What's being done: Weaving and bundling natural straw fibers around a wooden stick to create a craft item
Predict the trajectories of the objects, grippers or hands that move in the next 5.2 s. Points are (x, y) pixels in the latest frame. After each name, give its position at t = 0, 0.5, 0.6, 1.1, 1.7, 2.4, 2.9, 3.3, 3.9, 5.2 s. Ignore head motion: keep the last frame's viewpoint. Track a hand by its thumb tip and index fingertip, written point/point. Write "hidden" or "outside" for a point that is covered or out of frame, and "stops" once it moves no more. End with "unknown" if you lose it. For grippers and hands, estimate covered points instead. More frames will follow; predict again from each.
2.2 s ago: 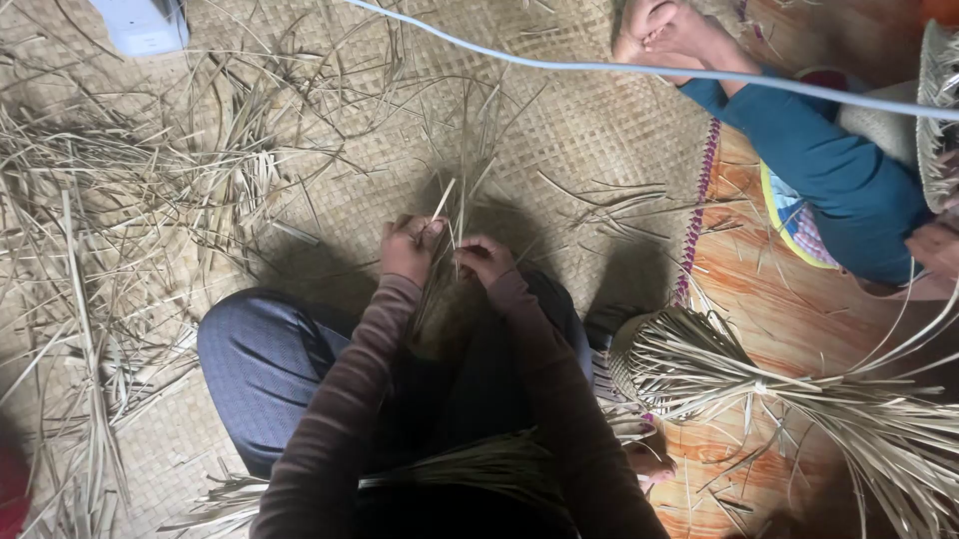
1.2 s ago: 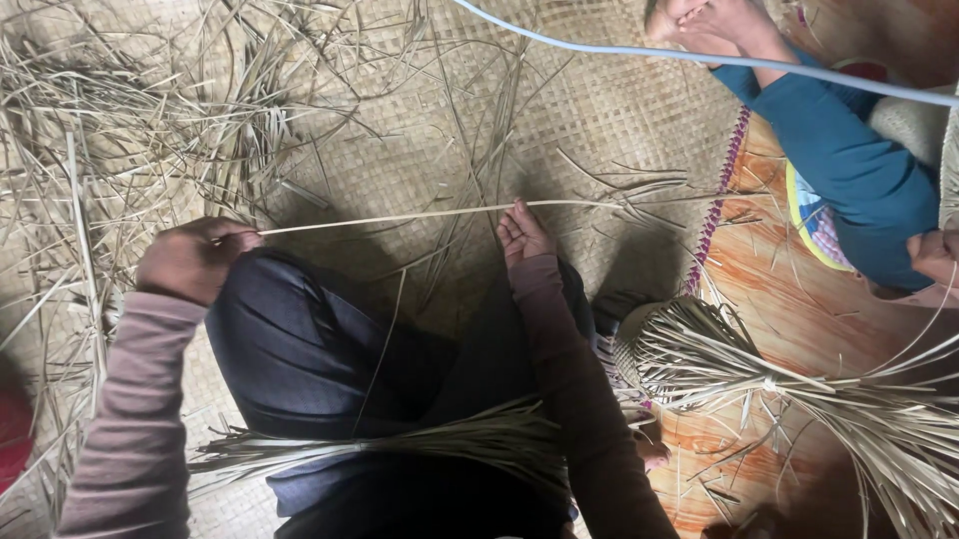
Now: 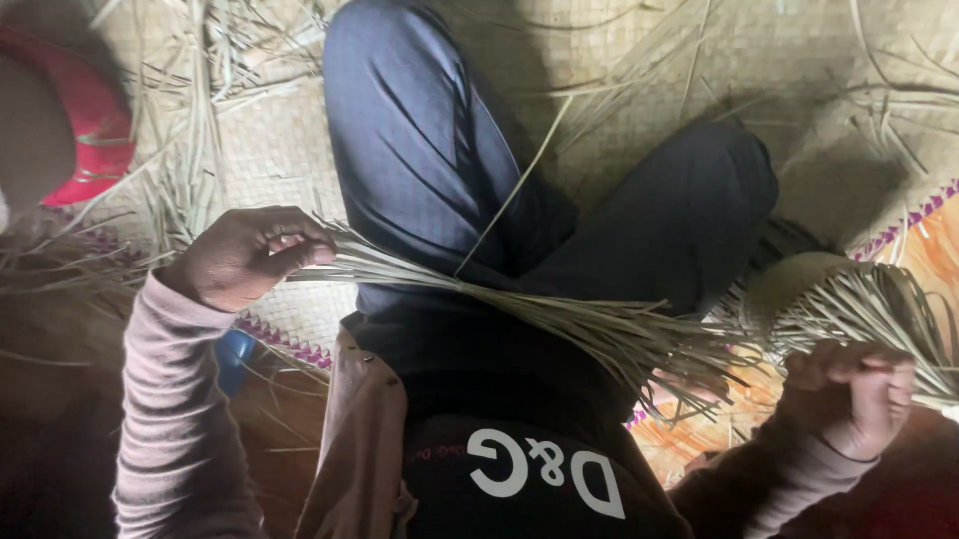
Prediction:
single straw strip: (554, 305) (510, 300) (514, 302) (476, 299) (470, 269) (467, 267) (461, 267) (456, 268) (452, 269) hidden
slim tied bundle of straw: (509, 301) (510, 301) (510, 301) (502, 294) (501, 274) (497, 273) (499, 272) (494, 273) (488, 276) (509, 296)
left hand: (327, 252)/(333, 251) (444, 312)/(457, 275) (472, 324)/(477, 285) (462, 296)/(460, 280) (450, 262)/(447, 256) (448, 261)/(449, 258) (443, 263)/(446, 259) (444, 260)/(443, 257) (432, 278)/(431, 265) (267, 277)/(254, 266)
right hand: (865, 364)/(875, 364) (559, 334)/(554, 328) (536, 318)/(539, 319) (488, 319)/(492, 320) (484, 273)/(495, 281) (476, 269)/(499, 277) (463, 265)/(484, 269) (471, 272)/(478, 267) (470, 274)/(475, 269) (735, 374)/(754, 361)

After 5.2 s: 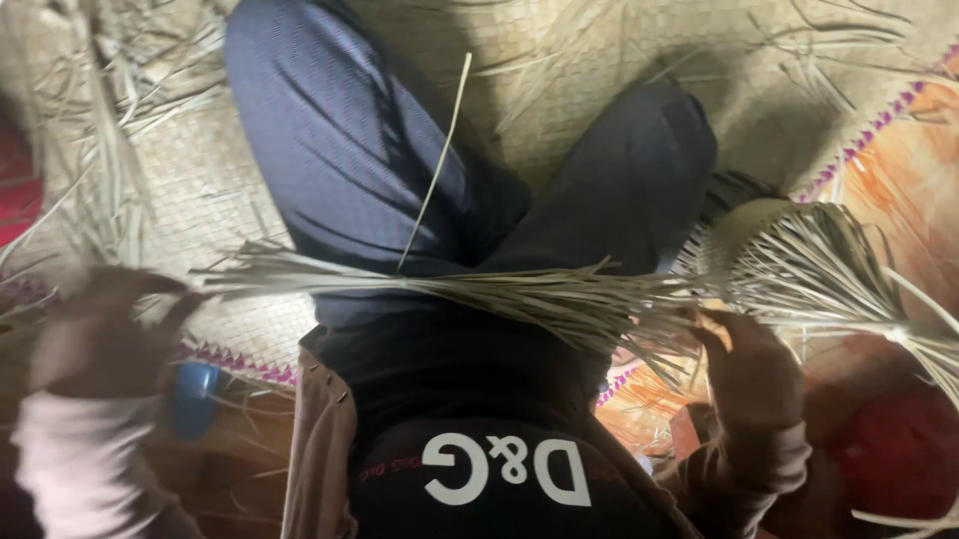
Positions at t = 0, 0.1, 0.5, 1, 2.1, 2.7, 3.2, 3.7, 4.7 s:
single straw strip: hidden hidden hidden (572, 51) (502, 135) (468, 183) (474, 182) (484, 187) (501, 191)
left hand: (203, 304)/(186, 294) (161, 280)/(137, 267) (388, 250)/(376, 218) (500, 228)/(509, 207) (303, 141)/(319, 140) (441, 185)/(425, 162) (390, 196)/(371, 182) (365, 161)/(361, 154) (533, 206)/(524, 197)
right hand: (692, 330)/(709, 315) (708, 322)/(723, 305) (650, 71)/(633, 51) (587, 58)/(591, 71) (538, 150)/(545, 141) (482, 183)/(486, 174) (503, 162)/(495, 140) (551, 213)/(550, 218) (529, 217)/(526, 224)

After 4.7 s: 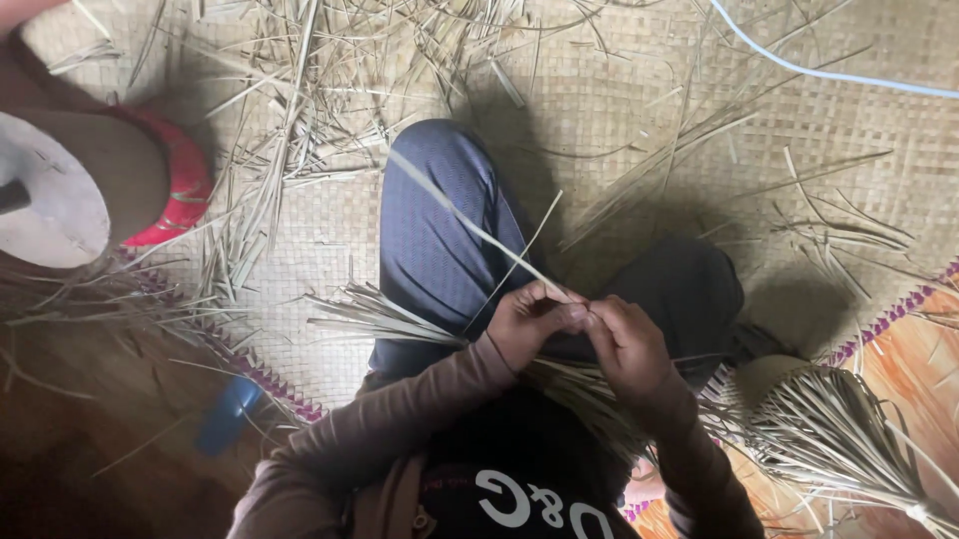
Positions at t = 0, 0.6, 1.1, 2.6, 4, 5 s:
single straw strip: (562, 292) (566, 292) (519, 246) (525, 264) (494, 253) (489, 310)
left hand: (583, 311)/(576, 302) (528, 299)/(523, 292) (399, 237)/(390, 237) (529, 266)/(535, 263) (329, 178)/(327, 169) (458, 244)/(463, 241)
right hand: (585, 316)/(580, 322) (626, 277)/(620, 285) (658, 259)/(661, 273) (532, 296)/(529, 292) (686, 335)/(668, 328) (496, 337)/(495, 338)

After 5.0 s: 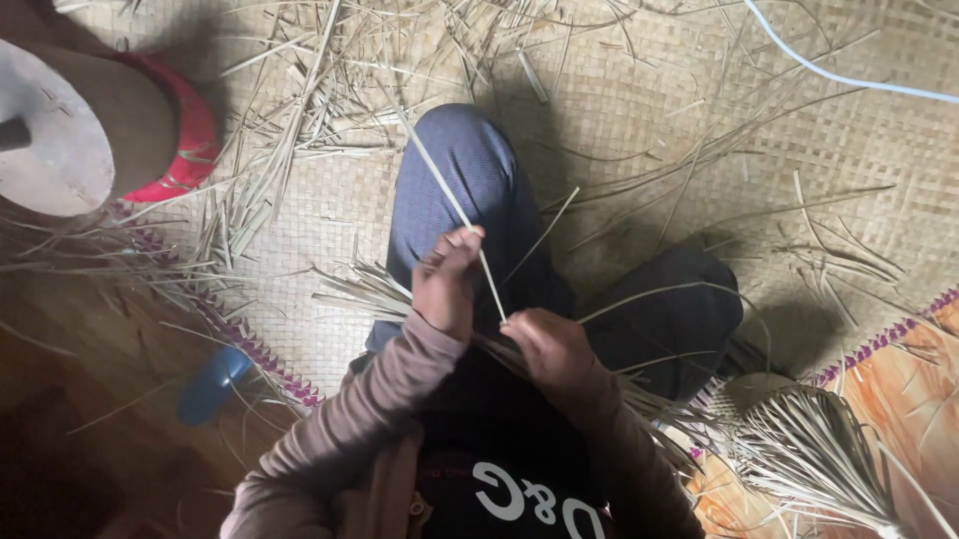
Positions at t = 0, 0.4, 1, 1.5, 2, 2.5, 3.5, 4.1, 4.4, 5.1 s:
single straw strip: (498, 304) (494, 328) (534, 333) (529, 334) (536, 313) (539, 279) (603, 262) (596, 275) (597, 265) (589, 296)
left hand: (473, 235)/(477, 233) (417, 194)/(416, 187) (14, 324)/(75, 336) (233, 398)/(194, 366) (185, 379)/(137, 356) (262, 36)/(272, 11) outside outside outside outside
right hand: (503, 331)/(500, 333) (517, 389)/(514, 388) (557, 356)/(547, 355) (541, 347)/(536, 348) (557, 337)/(547, 332) (564, 311)/(549, 298) (603, 282)/(590, 275) (602, 303)/(593, 294) (598, 286)/(591, 283) (592, 323)/(582, 315)

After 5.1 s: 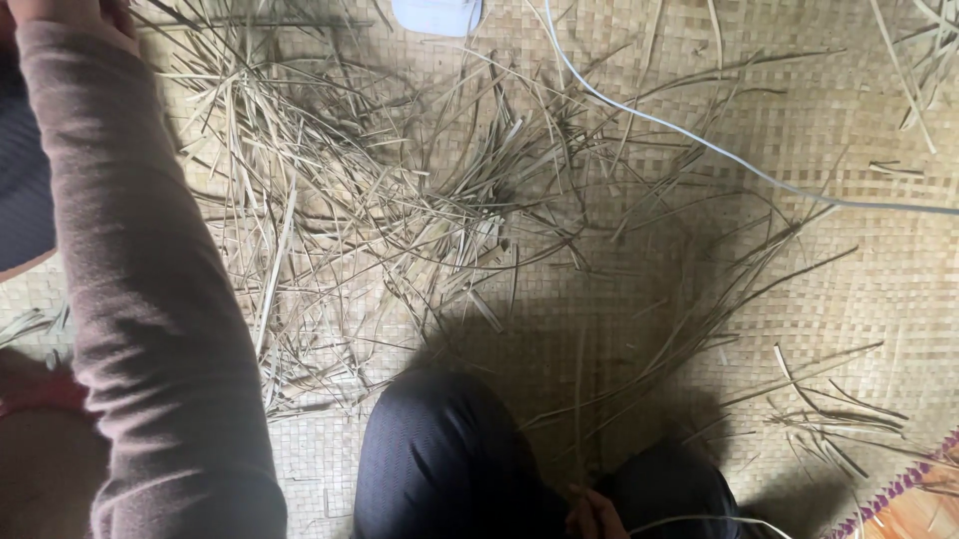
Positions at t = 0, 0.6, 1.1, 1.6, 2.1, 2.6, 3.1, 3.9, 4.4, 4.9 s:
single straw strip: (578, 464) (572, 492) outside outside outside (603, 514) (629, 535) outside outside outside
flat wooden stick: hidden hidden hidden hidden (432, 433) (432, 433) outside outside outside outside
left hand: (152, 2)/(140, 1) (189, 76)/(169, 65) (166, 141)/(201, 163) (139, 223)/(132, 219) (190, 182)/(207, 148) (452, 300)/(455, 302) (515, 337)/(510, 315) outside outside outside
right hand: (585, 503)/(574, 486) (582, 510)/(573, 489) outside outside outside outside/(594, 531) outside outside outside outside

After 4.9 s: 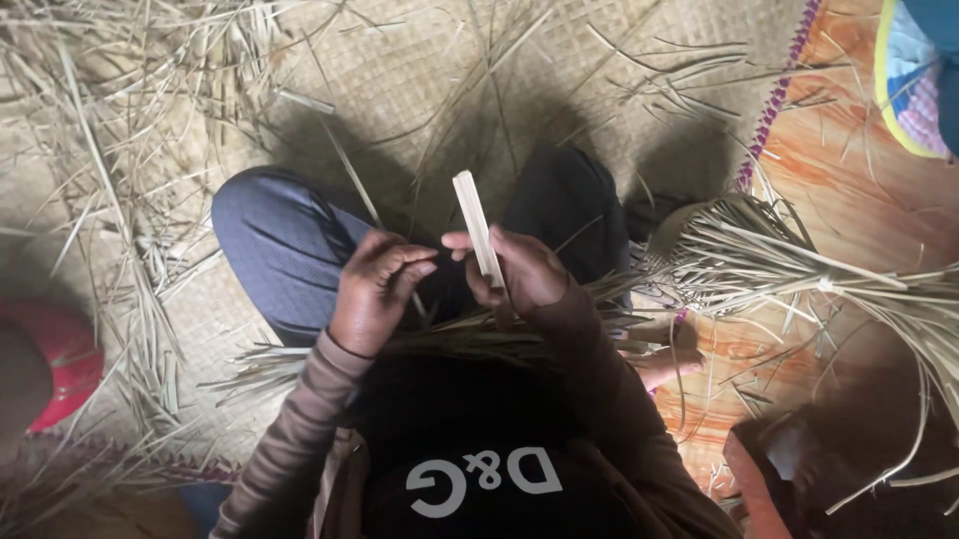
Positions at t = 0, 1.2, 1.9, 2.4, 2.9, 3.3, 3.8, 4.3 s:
single straw strip: (372, 213) (442, 210) (425, 258) (420, 224) (448, 196) (413, 266) (452, 140) (394, 207)
flat wooden stick: (479, 235) (410, 229) (406, 237) (397, 161) (521, 86) (383, 221) (431, 227) (413, 202)
left hand: (434, 264)/(436, 251) (418, 269)/(389, 229) (429, 263)/(427, 275) (394, 275)/(403, 283) (353, 308)/(372, 308) (404, 276)/(406, 285) (404, 243)/(409, 248) (348, 312)/(362, 297)
right hand: (493, 231)/(449, 238) (429, 233)/(422, 242) (415, 234)/(422, 237) (393, 165)/(434, 177) (528, 52)/(517, 105) (372, 226)/(416, 233) (460, 166)/(423, 206) (412, 189)/(423, 206)

